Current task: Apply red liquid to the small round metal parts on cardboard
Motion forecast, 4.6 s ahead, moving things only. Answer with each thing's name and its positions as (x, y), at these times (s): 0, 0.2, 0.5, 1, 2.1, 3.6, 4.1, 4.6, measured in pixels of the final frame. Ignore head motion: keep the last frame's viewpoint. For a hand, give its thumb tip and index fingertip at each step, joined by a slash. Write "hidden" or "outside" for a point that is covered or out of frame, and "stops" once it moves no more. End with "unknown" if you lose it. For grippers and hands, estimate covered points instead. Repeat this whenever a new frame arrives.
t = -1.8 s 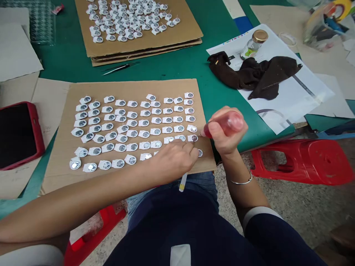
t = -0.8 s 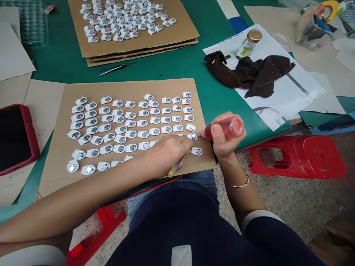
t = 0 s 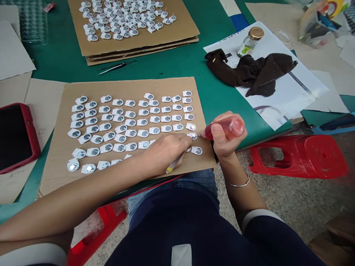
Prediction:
red liquid squeeze bottle: (226, 129) (226, 129) (226, 129) (226, 128) (222, 131) (242, 126) (227, 132) (221, 133)
metal tweezers with yellow mark: (177, 160) (176, 158) (176, 156) (176, 152) (171, 137) (178, 179) (187, 196) (188, 197)
left hand: (179, 149)/(183, 153) (181, 148)/(185, 151) (182, 146)/(188, 149) (183, 146)/(189, 148) (186, 139)/(188, 142) (190, 164)/(193, 167) (197, 173)/(195, 172) (198, 174)/(196, 170)
right hand: (211, 126)/(218, 125) (211, 127)/(217, 126) (211, 128)/(216, 125) (213, 127)/(217, 125) (208, 132)/(211, 128) (251, 120)/(236, 119) (221, 132)/(216, 131) (211, 137)/(210, 135)

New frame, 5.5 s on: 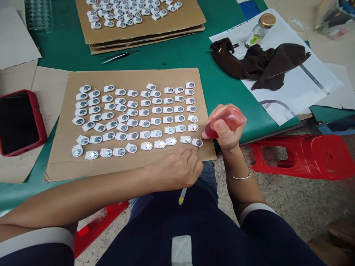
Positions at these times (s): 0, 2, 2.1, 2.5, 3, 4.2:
red liquid squeeze bottle: (226, 122) (231, 103) (227, 98) (250, 105) (235, 116) (227, 115)
metal tweezers with yellow mark: (185, 185) (173, 168) (172, 161) (179, 137) (177, 139) (178, 147)
left hand: (197, 164)/(194, 163) (188, 150)/(193, 150) (188, 145)/(192, 145) (191, 133)/(193, 135) (188, 136)/(193, 136) (188, 137)/(191, 141)
right hand: (214, 123)/(213, 123) (245, 80)/(226, 89) (242, 73)/(224, 83) (264, 94)/(244, 98) (228, 109)/(227, 110) (214, 111)/(219, 111)

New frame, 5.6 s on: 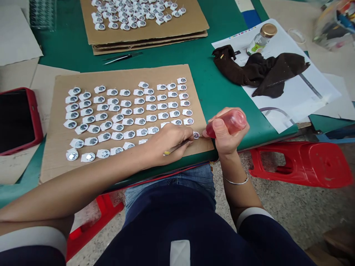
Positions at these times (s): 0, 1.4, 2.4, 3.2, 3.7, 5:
red liquid squeeze bottle: (227, 123) (223, 125) (259, 102) (218, 124) (221, 96) (195, 112)
metal tweezers with yellow mark: (177, 146) (174, 136) (142, 129) (147, 145) (168, 174) (178, 178)
left hand: (188, 142)/(192, 144) (190, 138)/(192, 141) (172, 122)/(170, 123) (164, 133)/(167, 132) (173, 150)/(176, 150) (183, 154)/(182, 151)
right hand: (213, 123)/(217, 118) (210, 125)/(213, 120) (274, 93)/(250, 95) (207, 125)/(211, 120) (221, 84)/(216, 88) (182, 113)/(188, 113)

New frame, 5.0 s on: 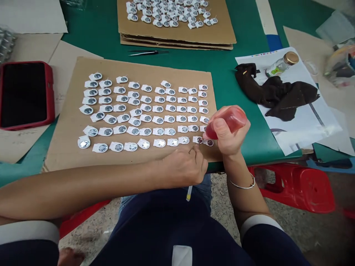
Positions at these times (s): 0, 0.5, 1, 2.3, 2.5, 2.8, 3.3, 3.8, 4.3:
red liquid squeeze bottle: (226, 123) (223, 123) (224, 121) (226, 124) (234, 130) (241, 137) (241, 137) (237, 135) (238, 136)
metal tweezers with yellow mark: (191, 183) (191, 184) (191, 184) (190, 181) (189, 167) (184, 155) (183, 157) (184, 157) (184, 151)
left hand: (199, 160)/(197, 157) (200, 161)/(197, 158) (201, 161)/(198, 158) (197, 157)/(195, 161) (187, 153)/(193, 156) (191, 147)/(194, 152) (191, 150)/(194, 153) (191, 150)/(196, 153) (196, 147)/(195, 151)
right hand: (214, 121)/(215, 121) (208, 122)/(212, 122) (210, 120)/(214, 121) (204, 125)/(215, 120) (214, 130)/(223, 122) (225, 135)/(232, 129) (226, 133)/(232, 129) (221, 131)/(228, 129) (222, 133)/(228, 131)

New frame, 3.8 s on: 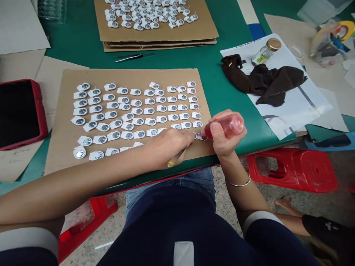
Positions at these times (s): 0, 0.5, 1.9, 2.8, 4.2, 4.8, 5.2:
red liquid squeeze bottle: (225, 126) (226, 127) (224, 130) (221, 131) (218, 92) (200, 101) (198, 101)
metal tweezers with yellow mark: (179, 154) (178, 149) (176, 140) (175, 133) (176, 150) (185, 165) (186, 166)
left hand: (185, 147)/(190, 149) (189, 143)/(189, 148) (188, 140)/(187, 143) (187, 139)/(188, 141) (177, 138)/(182, 140) (190, 141)/(187, 144) (190, 141)/(187, 144)
right hand: (210, 125)/(217, 122) (211, 127)/(217, 124) (210, 129)/(214, 126) (207, 131)/(211, 126) (208, 86)/(206, 94) (185, 104)/(190, 106) (183, 104)/(189, 106)

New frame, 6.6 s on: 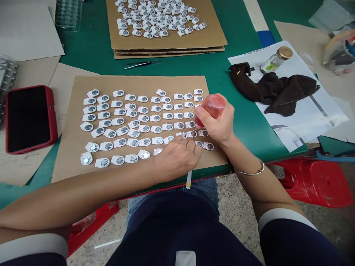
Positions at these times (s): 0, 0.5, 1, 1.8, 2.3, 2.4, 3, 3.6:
red liquid squeeze bottle: (211, 109) (211, 111) (239, 123) (224, 124) (224, 125) (224, 125) (224, 126) (222, 127)
metal tweezers with yellow mark: (190, 174) (185, 166) (177, 144) (176, 140) (176, 137) (176, 136) (174, 130) (174, 125)
left hand: (193, 148)/(192, 150) (185, 147)/(187, 151) (185, 141)/(190, 143) (187, 139)/(189, 142) (187, 137)/(189, 140) (187, 137)/(189, 141) (186, 135)/(188, 138) (189, 134)/(188, 136)
right hand: (194, 111)/(201, 109) (191, 115)/(201, 110) (232, 119)/(235, 111) (210, 122)/(213, 123) (209, 123)/(213, 123) (209, 124)/(213, 123) (211, 124)/(213, 125) (208, 126)/(210, 124)

